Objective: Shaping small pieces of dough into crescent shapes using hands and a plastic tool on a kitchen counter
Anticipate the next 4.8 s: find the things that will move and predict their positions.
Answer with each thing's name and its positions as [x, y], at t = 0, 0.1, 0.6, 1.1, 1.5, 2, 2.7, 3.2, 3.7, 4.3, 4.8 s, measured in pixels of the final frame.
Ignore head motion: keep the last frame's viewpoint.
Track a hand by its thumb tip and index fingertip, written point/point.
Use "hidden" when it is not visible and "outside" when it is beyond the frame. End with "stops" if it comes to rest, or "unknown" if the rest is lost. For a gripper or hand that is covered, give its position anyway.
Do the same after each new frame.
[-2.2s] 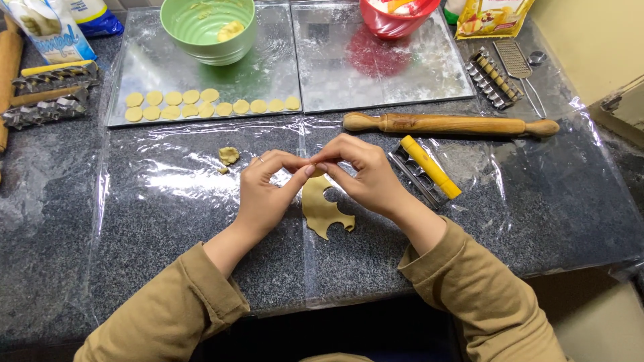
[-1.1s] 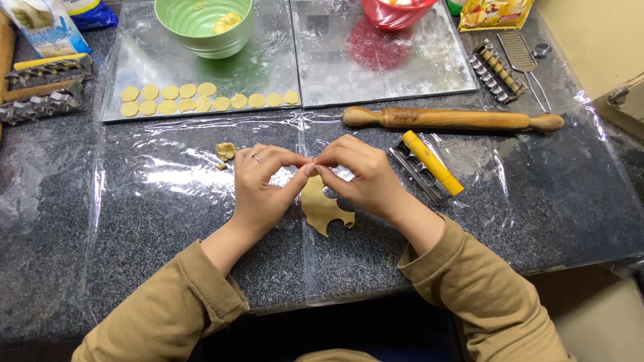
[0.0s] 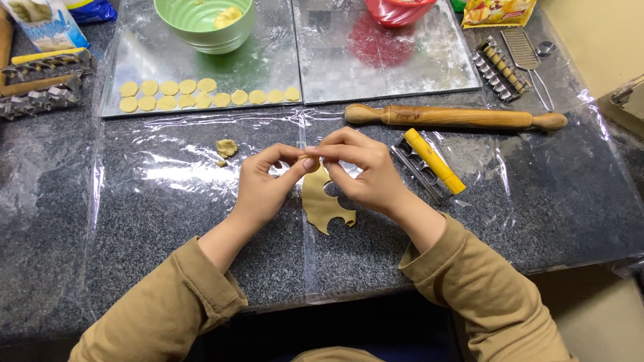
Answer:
left hand: [314, 162]/[310, 155] [315, 161]/[312, 155] [316, 164]/[312, 159] [316, 169]/[307, 164] [319, 170]/[308, 163] [315, 160]/[304, 149] [303, 150]/[310, 158] [313, 158]/[311, 155] [316, 159]/[311, 151] [317, 161]/[313, 158] [311, 154]/[308, 162]
right hand: [323, 158]/[310, 153] [327, 157]/[311, 150] [321, 162]/[306, 152] [315, 164]/[312, 159] [315, 163]/[313, 162] [318, 158]/[316, 154] [316, 158]/[318, 154] [322, 149]/[318, 152] [320, 155]/[317, 148] [317, 168]/[313, 160] [318, 172]/[313, 166]

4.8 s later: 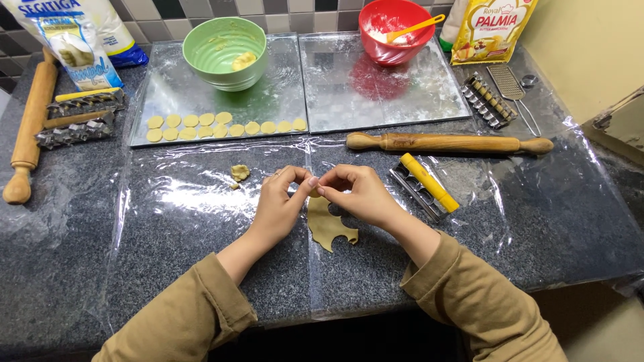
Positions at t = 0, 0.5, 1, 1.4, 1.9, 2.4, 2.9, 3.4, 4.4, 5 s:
right hand: [322, 193]/[317, 187] [320, 193]/[315, 188] [321, 197]/[317, 193] [320, 190]/[317, 186] [321, 177]/[321, 174] [321, 176]/[321, 173] [322, 177]/[322, 175] [323, 172]/[320, 174] [315, 190]/[314, 179] [315, 192]/[316, 187]

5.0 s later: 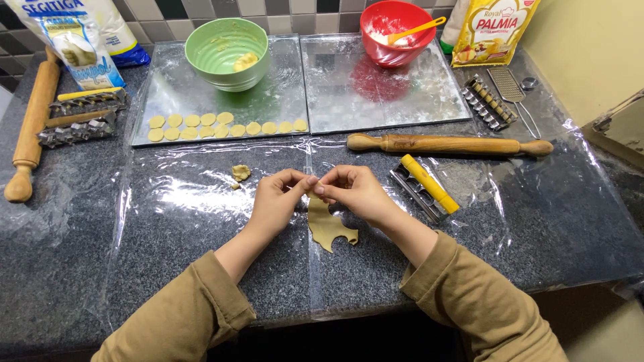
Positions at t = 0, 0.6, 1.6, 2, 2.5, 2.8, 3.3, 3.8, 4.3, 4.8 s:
small round dough disc: [313, 190] [314, 191] [312, 189] [310, 191] [311, 193] [314, 184] [324, 179] [322, 186] [323, 186] [317, 189]
left hand: [315, 177]/[314, 180] [320, 177]/[320, 178] [311, 168]/[315, 174] [311, 173]/[310, 185] [315, 176]/[311, 184] [304, 161]/[319, 174] [319, 181]/[318, 182] [319, 181]/[317, 180] [323, 185]/[321, 175] [321, 179]/[321, 177]
right hand: [316, 192]/[317, 187] [316, 190]/[318, 186] [315, 192]/[316, 189] [315, 196]/[315, 192] [315, 194]/[315, 191] [319, 184]/[318, 180] [325, 172]/[325, 169] [323, 175]/[323, 175] [321, 176]/[321, 168] [315, 188]/[317, 185]

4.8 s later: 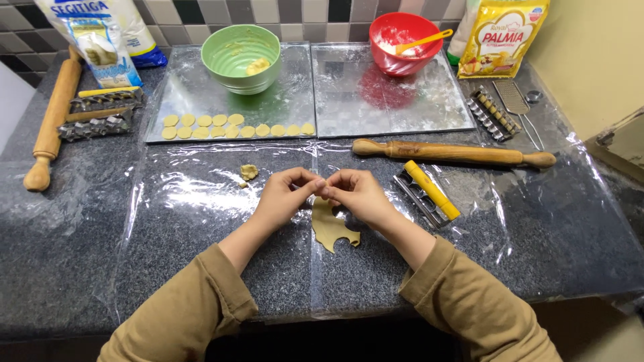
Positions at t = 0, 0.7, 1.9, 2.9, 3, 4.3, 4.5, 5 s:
small round dough disc: [321, 191] [255, 120] stops
flat dough sheet with round cutouts: [327, 226] [327, 226] [327, 226] [334, 213] [330, 204] [325, 215] stops
left hand: [326, 182]/[326, 180] [253, 114]/[255, 113] [249, 119]/[243, 108] [339, 226]/[333, 214] [332, 218]/[328, 206] [317, 220]/[320, 217] [320, 218]/[323, 210] [306, 211]/[297, 209]
right hand: [320, 191]/[321, 188] [322, 189]/[319, 186] [340, 170]/[337, 165] [337, 187]/[336, 183] [339, 185]/[339, 181] [349, 215]/[346, 208] [348, 211]/[346, 206] [377, 157]/[381, 149]

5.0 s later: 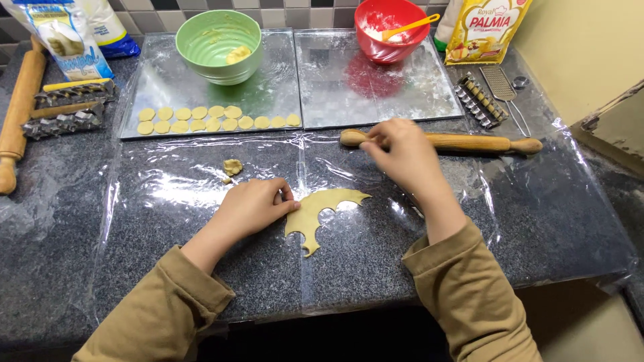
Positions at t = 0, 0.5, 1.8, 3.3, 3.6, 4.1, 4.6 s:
flat dough sheet with round cutouts: [311, 209] [304, 218] [308, 198] [342, 232] [342, 231] [345, 236] [337, 204]
left hand: [294, 206]/[284, 203] [294, 210]/[289, 207] [291, 173]/[305, 167] [308, 226]/[303, 213] [301, 223]/[301, 207] [315, 214]/[315, 191] [318, 222]/[319, 225]
right hand: [366, 147]/[370, 139] [308, 205]/[305, 187] [316, 186]/[308, 173] [341, 209]/[344, 207] [333, 195]/[334, 189] [322, 223]/[325, 214] [343, 170]/[344, 167]

